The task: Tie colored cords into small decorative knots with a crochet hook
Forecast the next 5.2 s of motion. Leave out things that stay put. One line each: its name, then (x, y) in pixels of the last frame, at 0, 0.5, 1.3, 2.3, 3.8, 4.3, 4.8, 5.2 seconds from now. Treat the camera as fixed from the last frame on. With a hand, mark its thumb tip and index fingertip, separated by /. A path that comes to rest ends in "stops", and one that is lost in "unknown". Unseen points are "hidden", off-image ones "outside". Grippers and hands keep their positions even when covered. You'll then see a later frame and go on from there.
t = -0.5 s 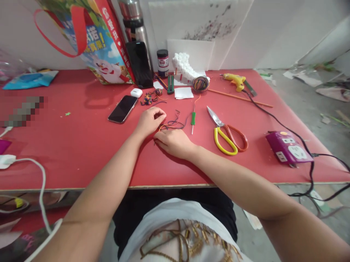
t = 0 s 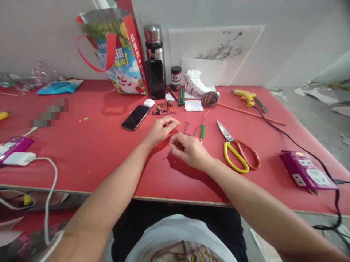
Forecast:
multicolored cord ball: (211, 99) (211, 99) (211, 99) (220, 91) (193, 120) (207, 118) (231, 99) (197, 121)
loose multicolored cord: (179, 131) (175, 136) (185, 129) (159, 137) (177, 150) (156, 141) (164, 149) (172, 158)
left hand: (177, 122)/(179, 127) (148, 99)/(153, 105) (182, 125)/(173, 136) (165, 106)/(167, 119) (190, 118)/(189, 131) (151, 104)/(150, 108) unknown
right hand: (172, 144)/(172, 145) (241, 105)/(244, 106) (194, 129)/(192, 133) (211, 97)/(217, 83) (206, 120)/(207, 120) (219, 118)/(220, 117) (237, 104)/(239, 105) (205, 120)/(207, 119)

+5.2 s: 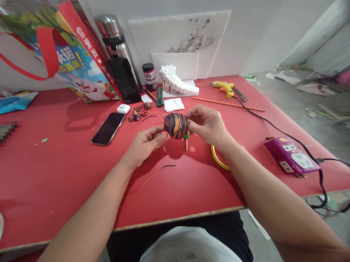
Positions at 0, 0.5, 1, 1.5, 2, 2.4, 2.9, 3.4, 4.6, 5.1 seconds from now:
multicolored cord ball: (176, 125) (196, 110) (192, 109) (175, 125) (207, 99) (220, 91) (176, 123) (209, 99) (191, 98) (196, 97)
loose multicolored cord: (156, 172) (139, 152) (142, 148) (154, 172) (137, 147) (139, 148) (150, 128) (137, 147) (140, 143) (142, 142)
white paper tissue: (174, 105) (174, 105) (174, 105) (174, 105) (174, 105) (174, 105) (174, 105) (174, 105) (174, 105) (164, 106)
left hand: (170, 136)/(169, 132) (112, 112)/(115, 118) (140, 118)/(142, 126) (174, 138)/(171, 130) (106, 118)/(107, 115) (122, 124)/(123, 108) (168, 136)/(166, 141) (84, 115)/(95, 113) (124, 110)/(137, 120) (135, 119)/(144, 122)
right hand: (185, 123)/(187, 121) (207, 110)/(208, 108) (204, 109)/(205, 107) (189, 121)/(189, 122) (217, 102)/(219, 100) (223, 93)/(227, 96) (183, 119)/(187, 118) (218, 104)/(219, 102) (186, 105)/(186, 94) (166, 109)/(165, 107)

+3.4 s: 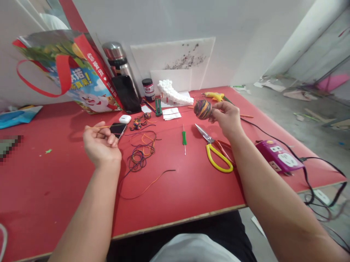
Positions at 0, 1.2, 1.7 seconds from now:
multicolored cord ball: (203, 109) (187, 108) (192, 108)
loose multicolored cord: (140, 154) (143, 150) (145, 149)
white paper tissue: (172, 114) (172, 114) (163, 116)
left hand: (93, 127)/(104, 125) (129, 121)/(141, 130) (139, 129)/(147, 131)
right hand: (211, 113)/(212, 112) (183, 114)/(183, 105) (166, 119)/(164, 117)

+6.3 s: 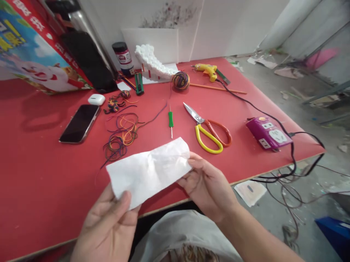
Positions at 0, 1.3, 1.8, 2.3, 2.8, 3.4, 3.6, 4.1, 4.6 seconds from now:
loose multicolored cord: (121, 137) (121, 137) (121, 137) (121, 137) (110, 123) (140, 131) (136, 131) (140, 134) (143, 136)
white paper tissue: (149, 172) (152, 87) stops
right hand: (187, 158)/(180, 155) (139, 124)/(136, 123) unknown

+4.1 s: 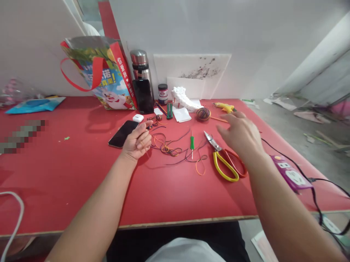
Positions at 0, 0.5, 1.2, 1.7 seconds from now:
green-handled crochet hook: (192, 143) (193, 143) (214, 113) (184, 185)
left hand: (146, 124)/(151, 123) (164, 135)/(171, 135) (158, 128)/(163, 127) (150, 125)/(155, 123)
right hand: (217, 123)/(216, 119) (188, 141)/(190, 140) (214, 110)/(209, 115) (177, 197)/(186, 188)

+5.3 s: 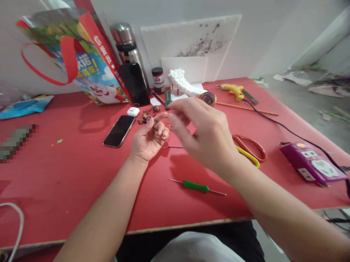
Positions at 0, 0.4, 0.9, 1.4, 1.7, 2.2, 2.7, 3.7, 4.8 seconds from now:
loose multicolored cord: (170, 131) (173, 128) (175, 128) (170, 125) (171, 126) (172, 134) (169, 132) (167, 133) (169, 138)
left hand: (154, 115)/(164, 115) (154, 113)/(169, 117) (146, 113)/(156, 114) (179, 125)/(178, 143) (184, 128)/(175, 143) (158, 114)/(173, 120) (165, 128)/(168, 117) (165, 120)/(176, 118) (164, 130)/(165, 116)
right hand: (169, 121)/(168, 123) (170, 133)/(173, 138) (187, 119)/(190, 124) (171, 141)/(174, 147) (175, 139)/(175, 145) (171, 134)/(172, 138) (170, 133)/(168, 138) (168, 136)/(169, 138) (171, 138)/(169, 141)

